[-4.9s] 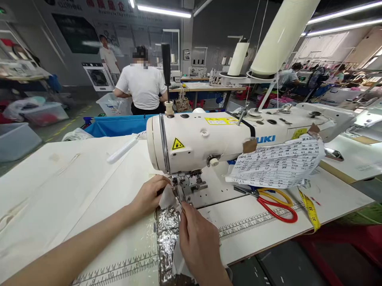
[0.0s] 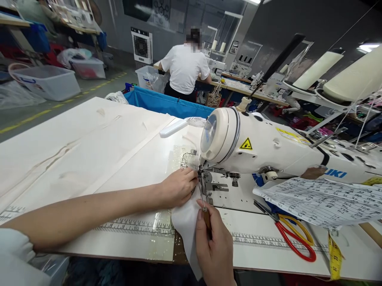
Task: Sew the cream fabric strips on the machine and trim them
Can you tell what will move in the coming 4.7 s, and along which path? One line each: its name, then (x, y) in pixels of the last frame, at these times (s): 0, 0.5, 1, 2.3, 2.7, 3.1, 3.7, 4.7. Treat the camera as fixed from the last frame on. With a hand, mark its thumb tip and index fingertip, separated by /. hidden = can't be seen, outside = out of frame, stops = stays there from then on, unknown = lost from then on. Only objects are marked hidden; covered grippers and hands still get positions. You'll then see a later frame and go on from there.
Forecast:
wooden-handled awl: (205, 213) (211, 214) (206, 200) (205, 198) (207, 229) (212, 252) (211, 242) (208, 228)
sheer cream fabric piece: (188, 222) (190, 211) (189, 202) (190, 201) (190, 226) (195, 238) (195, 233) (196, 225)
left hand: (194, 188)/(196, 186) (192, 176)/(195, 180) (197, 176)/(195, 180) (198, 176)/(195, 180) (192, 187)/(198, 187) (195, 195)/(201, 187) (193, 197)/(200, 184) (196, 206)/(200, 190)
right hand: (201, 215)/(197, 202) (209, 219)/(206, 207) (209, 205)/(204, 195) (209, 202)/(203, 193) (208, 232)/(204, 221) (212, 259)/(206, 238) (214, 253)/(209, 234) (207, 234)/(205, 222)

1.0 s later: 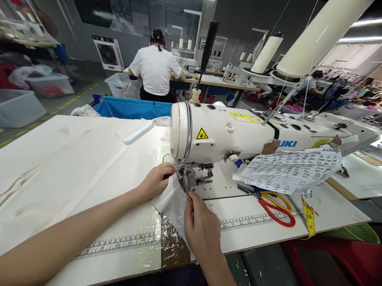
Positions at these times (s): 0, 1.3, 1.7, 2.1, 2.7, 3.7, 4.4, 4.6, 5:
wooden-handled awl: (189, 197) (188, 195) (193, 226) (199, 247) (195, 237) (192, 224) (186, 215) (188, 217) (201, 223)
sheer cream fabric piece: (173, 203) (174, 202) (176, 227) (182, 238) (182, 233) (182, 224) (174, 207) (177, 205) (183, 202)
left hand: (178, 175)/(177, 180) (178, 176)/(177, 180) (174, 187)/(182, 186) (178, 195)/(185, 186) (177, 197)/(183, 183) (180, 205)/(184, 188) (173, 187)/(179, 179) (178, 195)/(180, 185) (180, 203)/(184, 188)
right hand: (192, 201)/(187, 193) (191, 199)/(187, 191) (193, 229)/(190, 218) (199, 254)/(194, 235) (197, 248)/(194, 230) (191, 230)/(190, 219) (185, 218)/(183, 212) (185, 221)/(183, 215) (196, 228)/(194, 220)

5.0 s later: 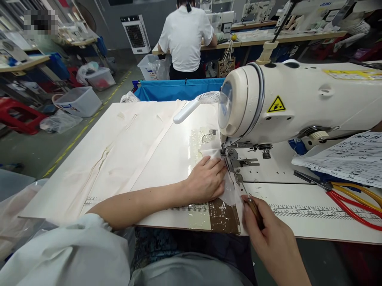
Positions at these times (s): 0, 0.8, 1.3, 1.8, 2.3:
wooden-handled awl: (251, 203) (267, 209) (262, 205) (241, 192) (227, 189)
sheer cream fabric piece: (227, 181) (215, 154) (212, 147) (211, 142) (209, 139)
narrow cream fabric strip: (241, 213) (241, 213) (241, 213) (237, 201) hidden
left hand: (225, 182)/(227, 169) (233, 191)/(239, 177) (225, 185)/(228, 170) (222, 176)/(224, 164) (221, 175)/(224, 165)
right hand: (246, 207)/(241, 199) (270, 217)/(264, 203) (256, 207)/(251, 199) (240, 198)/(234, 186) (225, 187)/(223, 177)

